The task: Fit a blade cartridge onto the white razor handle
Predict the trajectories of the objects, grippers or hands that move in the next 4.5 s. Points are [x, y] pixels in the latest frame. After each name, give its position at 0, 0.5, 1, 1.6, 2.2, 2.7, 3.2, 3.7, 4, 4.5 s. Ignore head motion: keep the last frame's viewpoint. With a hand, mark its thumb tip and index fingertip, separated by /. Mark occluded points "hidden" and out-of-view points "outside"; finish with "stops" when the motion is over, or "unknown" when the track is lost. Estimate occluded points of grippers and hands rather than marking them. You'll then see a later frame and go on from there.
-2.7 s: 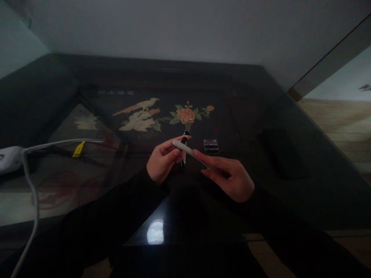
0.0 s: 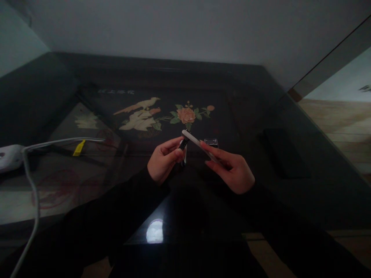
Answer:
white nail file: [202, 148] [197, 154] [201, 148] [198, 153] [201, 148] [199, 150] [199, 150] [200, 150] [198, 154] [202, 147]
right hand: [207, 163]/[199, 142] [204, 170]/[194, 150] [206, 163]/[197, 143] [205, 169]/[194, 149] [206, 163]/[198, 143] [205, 167]/[195, 148] [205, 165]/[196, 145] [205, 167]/[195, 147] [205, 168]/[194, 149] [207, 162]/[199, 142]

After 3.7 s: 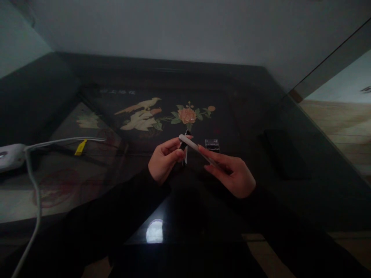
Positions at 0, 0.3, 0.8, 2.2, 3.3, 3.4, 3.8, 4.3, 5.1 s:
white nail file: [201, 151] [198, 154] [202, 148] [197, 155] [197, 155] [197, 155] [203, 148] [207, 145] [196, 170]
dark blade cartridge: [183, 145] [183, 144] [185, 144] [184, 143] [184, 142] [184, 142] [185, 144] [173, 130] [187, 144]
left hand: [187, 150]/[190, 138] [186, 149]/[189, 137] [187, 152]/[188, 141] [185, 149]/[189, 137] [187, 150]/[188, 136] [186, 150]/[188, 136] [187, 153]/[188, 139] [181, 140]/[175, 125] [192, 154]/[187, 135]
right hand: [206, 168]/[196, 148] [205, 169]/[194, 150] [207, 163]/[200, 143] [205, 170]/[194, 151] [205, 171]/[193, 152] [205, 172]/[193, 154] [207, 163]/[199, 144] [214, 153]/[213, 151] [201, 170]/[198, 168]

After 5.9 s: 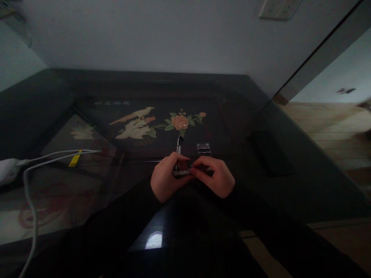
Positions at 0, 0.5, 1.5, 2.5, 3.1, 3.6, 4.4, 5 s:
dark blade cartridge: [189, 165] [189, 167] [207, 136] [202, 145] stops
left hand: [190, 173]/[188, 162] [187, 162]/[185, 166] [194, 148]/[196, 148] [200, 157]/[202, 146] [200, 155]/[203, 147] [202, 148]/[201, 148] [201, 151]/[199, 149] [201, 152]/[199, 149]
right hand: [189, 169]/[191, 172] [191, 168]/[193, 173] [209, 136]/[212, 139] [203, 145]/[207, 146] [208, 154]/[206, 142] [204, 157]/[204, 145] stops

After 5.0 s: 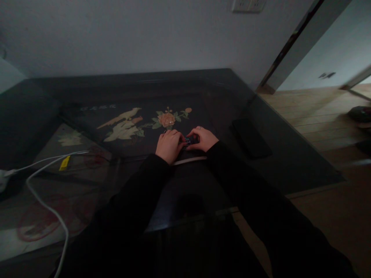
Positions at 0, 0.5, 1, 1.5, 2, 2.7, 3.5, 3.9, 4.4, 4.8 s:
dark blade cartridge: [189, 144] [189, 144] [177, 151] [177, 152] [180, 146] [176, 150] [149, 129] [145, 128] [149, 129] [154, 132]
white razor handle: [159, 137] [159, 137] [159, 137] [159, 137] [159, 137] [159, 137] [159, 137] [154, 149] [159, 137] [163, 126]
left hand: [185, 144]/[183, 142] [185, 138]/[184, 138] [176, 151]/[174, 153] [175, 154]/[176, 154] [169, 146]/[179, 146] [167, 153]/[181, 146] [154, 135]/[147, 125] [153, 135]/[144, 124] [155, 135]/[146, 125] [160, 138]/[152, 128]
right hand: [186, 149]/[188, 138] [186, 149]/[186, 137] [174, 157]/[169, 146] [172, 157]/[170, 152] [176, 148]/[175, 143] [174, 152]/[172, 147] [169, 143]/[173, 146] [152, 145]/[163, 145] [160, 142]/[165, 145] [172, 132]/[177, 138]

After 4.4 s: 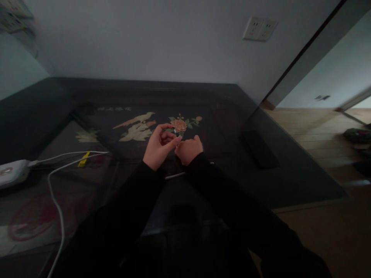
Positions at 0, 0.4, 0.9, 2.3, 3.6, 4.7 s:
dark blade cartridge: [176, 133] [180, 136] [191, 143] [192, 147] stops
white razor handle: [187, 141] [195, 132] [209, 131] [205, 142] stops
left hand: [181, 139]/[173, 129] [186, 142]/[177, 133] [195, 151]/[190, 138] [197, 158]/[193, 140] stops
right hand: [178, 146]/[181, 150] [193, 137]/[196, 143] [210, 139]/[204, 136] [205, 148]/[197, 147] stops

